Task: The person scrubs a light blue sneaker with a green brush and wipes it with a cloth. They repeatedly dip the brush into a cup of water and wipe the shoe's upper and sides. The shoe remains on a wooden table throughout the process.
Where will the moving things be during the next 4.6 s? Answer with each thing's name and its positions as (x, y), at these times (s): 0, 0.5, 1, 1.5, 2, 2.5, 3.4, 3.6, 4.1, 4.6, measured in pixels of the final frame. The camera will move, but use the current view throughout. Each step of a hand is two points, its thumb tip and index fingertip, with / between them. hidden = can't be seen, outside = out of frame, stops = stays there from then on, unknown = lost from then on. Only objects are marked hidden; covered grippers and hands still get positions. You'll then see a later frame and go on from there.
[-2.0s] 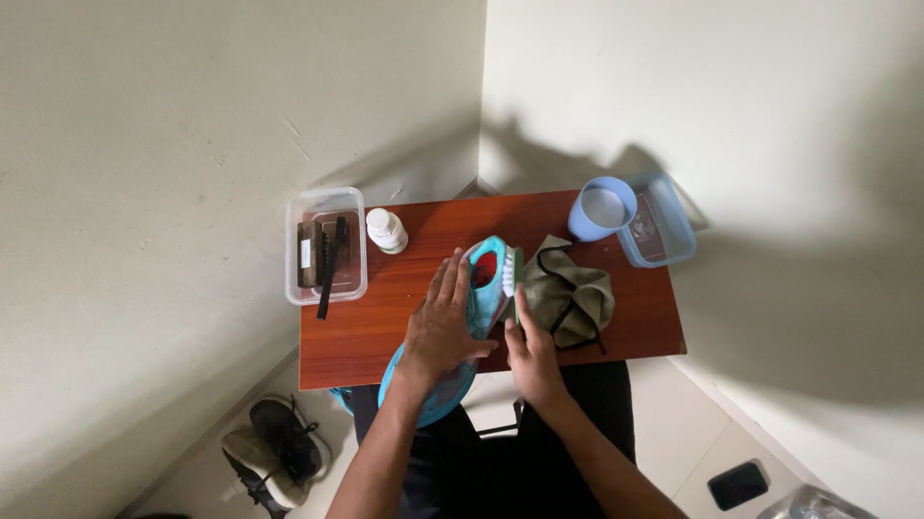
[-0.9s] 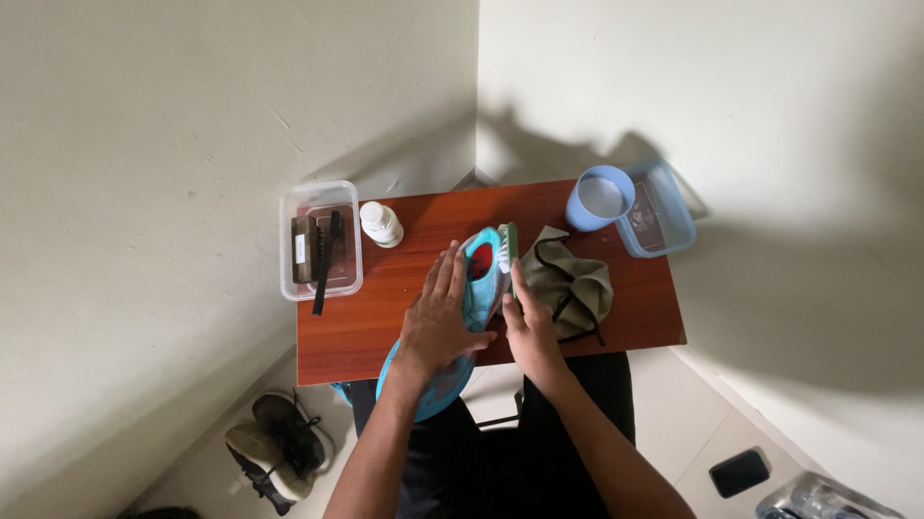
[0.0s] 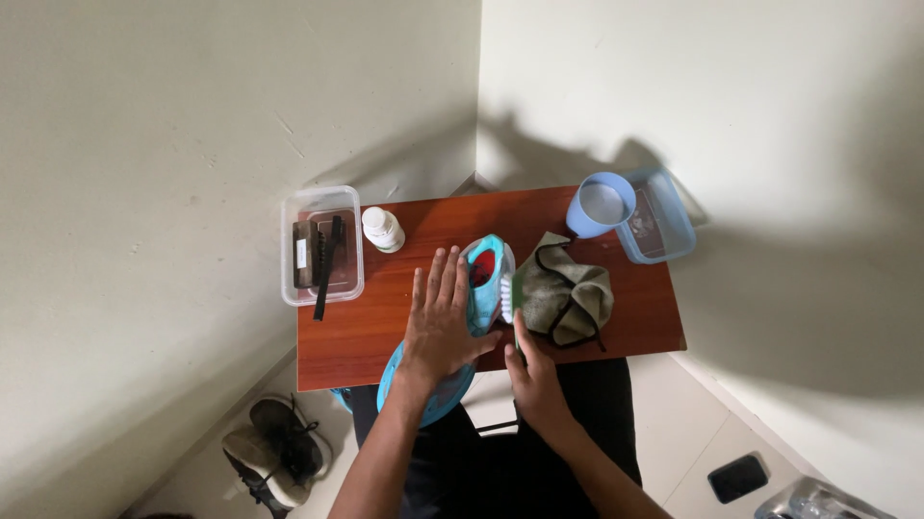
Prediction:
green scrub brush: (513, 310) (515, 271) (511, 263) (510, 312) (507, 265) (491, 235) (506, 314) (493, 278) (508, 321) (474, 298)
left hand: (500, 342)/(463, 259) (502, 343)/(463, 260) (502, 344)/(464, 258) (502, 347)/(464, 259) (502, 345)/(462, 260) (498, 343)/(463, 260) (499, 332)/(463, 258) (499, 336)/(463, 259) (498, 336)/(455, 258) (487, 344)/(461, 299)
right hand: (510, 342)/(517, 305) (506, 318)/(515, 273) (506, 296)/(513, 262) (507, 350)/(508, 314) (520, 320)/(502, 273) (505, 280)/(492, 244) (516, 363)/(509, 324) (507, 326)/(496, 288) (519, 371)/(512, 331) (494, 340)/(474, 303)

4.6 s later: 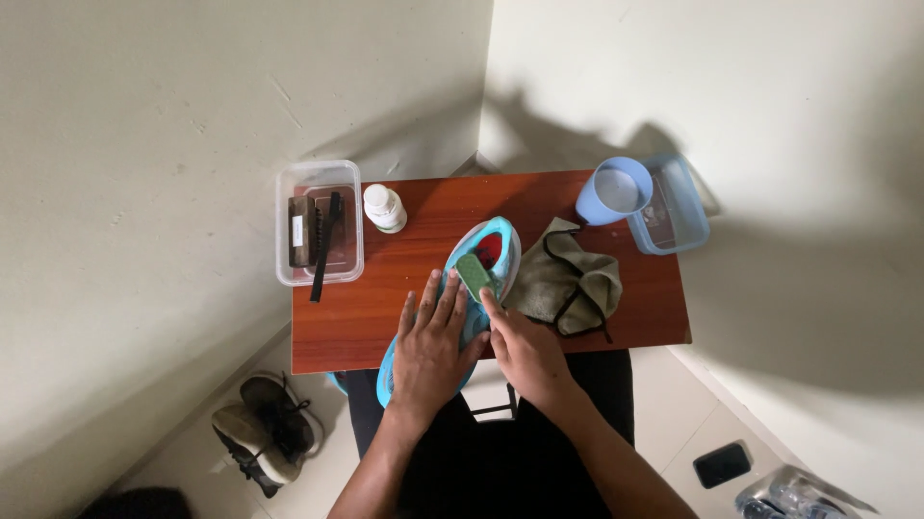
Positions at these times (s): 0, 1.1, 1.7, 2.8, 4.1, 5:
green scrub brush: (478, 284) (493, 305) (475, 271) (466, 292) (493, 282) (529, 257)
left hand: (492, 333)/(466, 286) (465, 310)/(454, 278) (459, 301)/(456, 277) (439, 294)/(445, 272) (431, 297)/(436, 272) (486, 335)/(454, 273)
right hand: (498, 328)/(479, 290) (521, 351)/(494, 310) (491, 306)/(477, 270) (478, 337)/(471, 296) (503, 327)/(496, 292) (530, 283)/(540, 256)

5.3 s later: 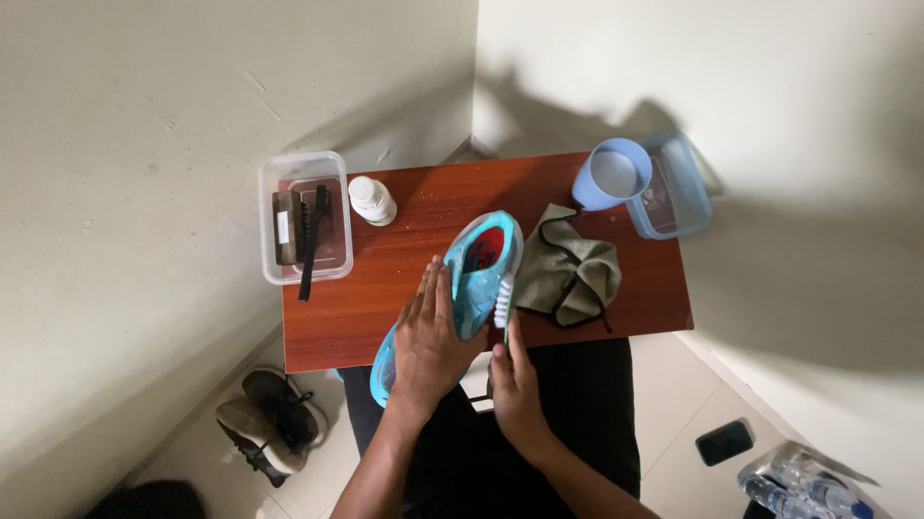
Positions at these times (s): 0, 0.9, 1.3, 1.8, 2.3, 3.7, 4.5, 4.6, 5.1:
light blue sneaker: (449, 306) (447, 306) (444, 304) (429, 298) stops
green scrub brush: (505, 311) (516, 278) (524, 250) (519, 260) (510, 298) (523, 245) (523, 249) (525, 272) (509, 219)
left hand: (490, 318)/(444, 266) (484, 335)/(445, 268) (481, 326)/(447, 265) (465, 338)/(441, 267) (469, 329)/(439, 263) stops
right hand: (498, 347)/(513, 310) (509, 312)/(521, 276) (529, 281)/(532, 245) (520, 292)/(528, 260) (506, 336)/(517, 303) (528, 279)/(533, 240) (529, 280)/(527, 245) (528, 303)/(532, 269) (532, 247)/(520, 222)

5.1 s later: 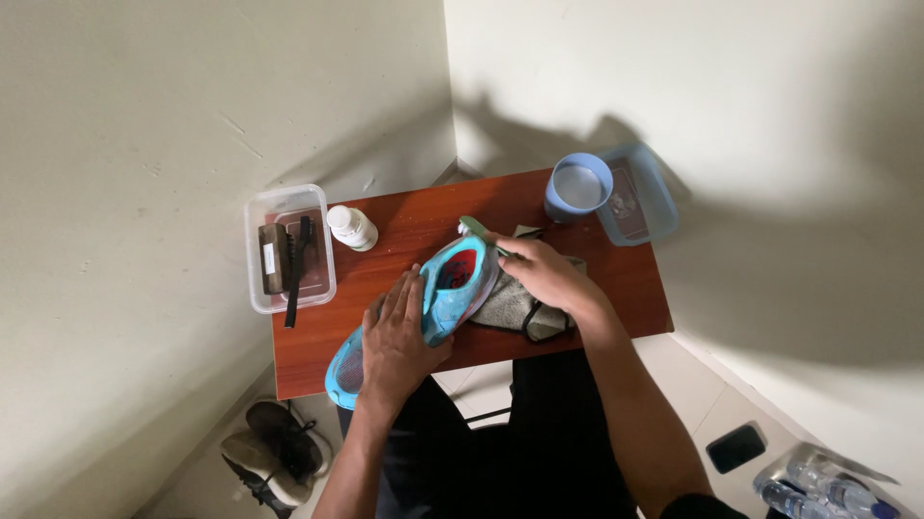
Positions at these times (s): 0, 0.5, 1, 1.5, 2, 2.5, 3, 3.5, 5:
green scrub brush: (481, 235) (476, 321) (481, 308) (492, 285) (487, 341) (593, 229) (594, 193) stops
olive cloth with black trim: (527, 301) (527, 301) (527, 301) (527, 301) (527, 301) (527, 301) (542, 275) (539, 280) (518, 306)
left hand: (449, 342)/(419, 277) (452, 337)/(419, 276) (461, 337)/(418, 273) (452, 349)/(419, 275) (454, 342)/(418, 277) (509, 310)/(492, 268) (563, 313)/(574, 302) (554, 324)/(561, 312) (500, 367)/(512, 363)
right hand: (504, 260)/(492, 237) (459, 350)/(488, 317) (461, 338)/(491, 302) (478, 313)/(503, 280) (481, 375)/(493, 335) (600, 276)/(606, 253) (613, 202)/(615, 176) (621, 259)/(617, 242) (548, 316)/(538, 308)

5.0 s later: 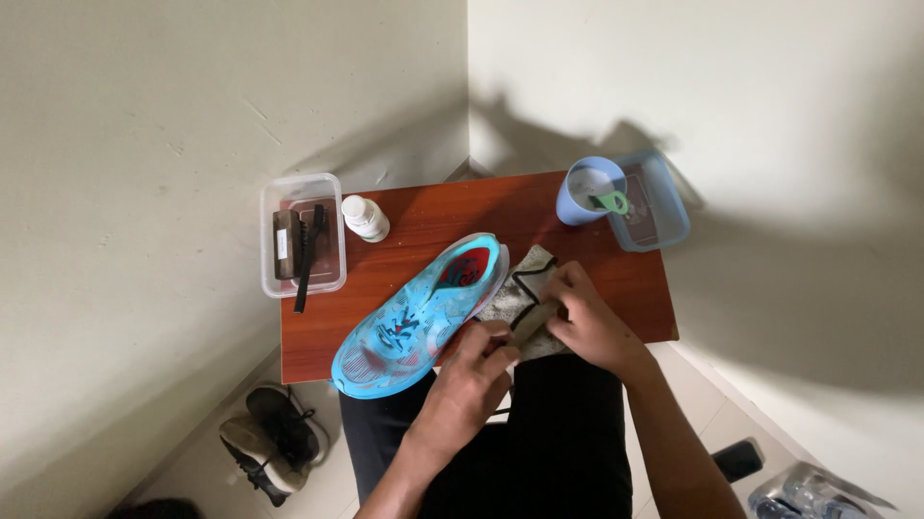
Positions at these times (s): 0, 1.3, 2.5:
olive cloth with black trim: (525, 303) (497, 283) (514, 275)
left hand: (504, 362)/(517, 359) (431, 306)/(428, 274) (425, 305)/(425, 273)
right hand: (554, 315)/(545, 307) (470, 301)/(482, 273) (514, 278)/(527, 279)

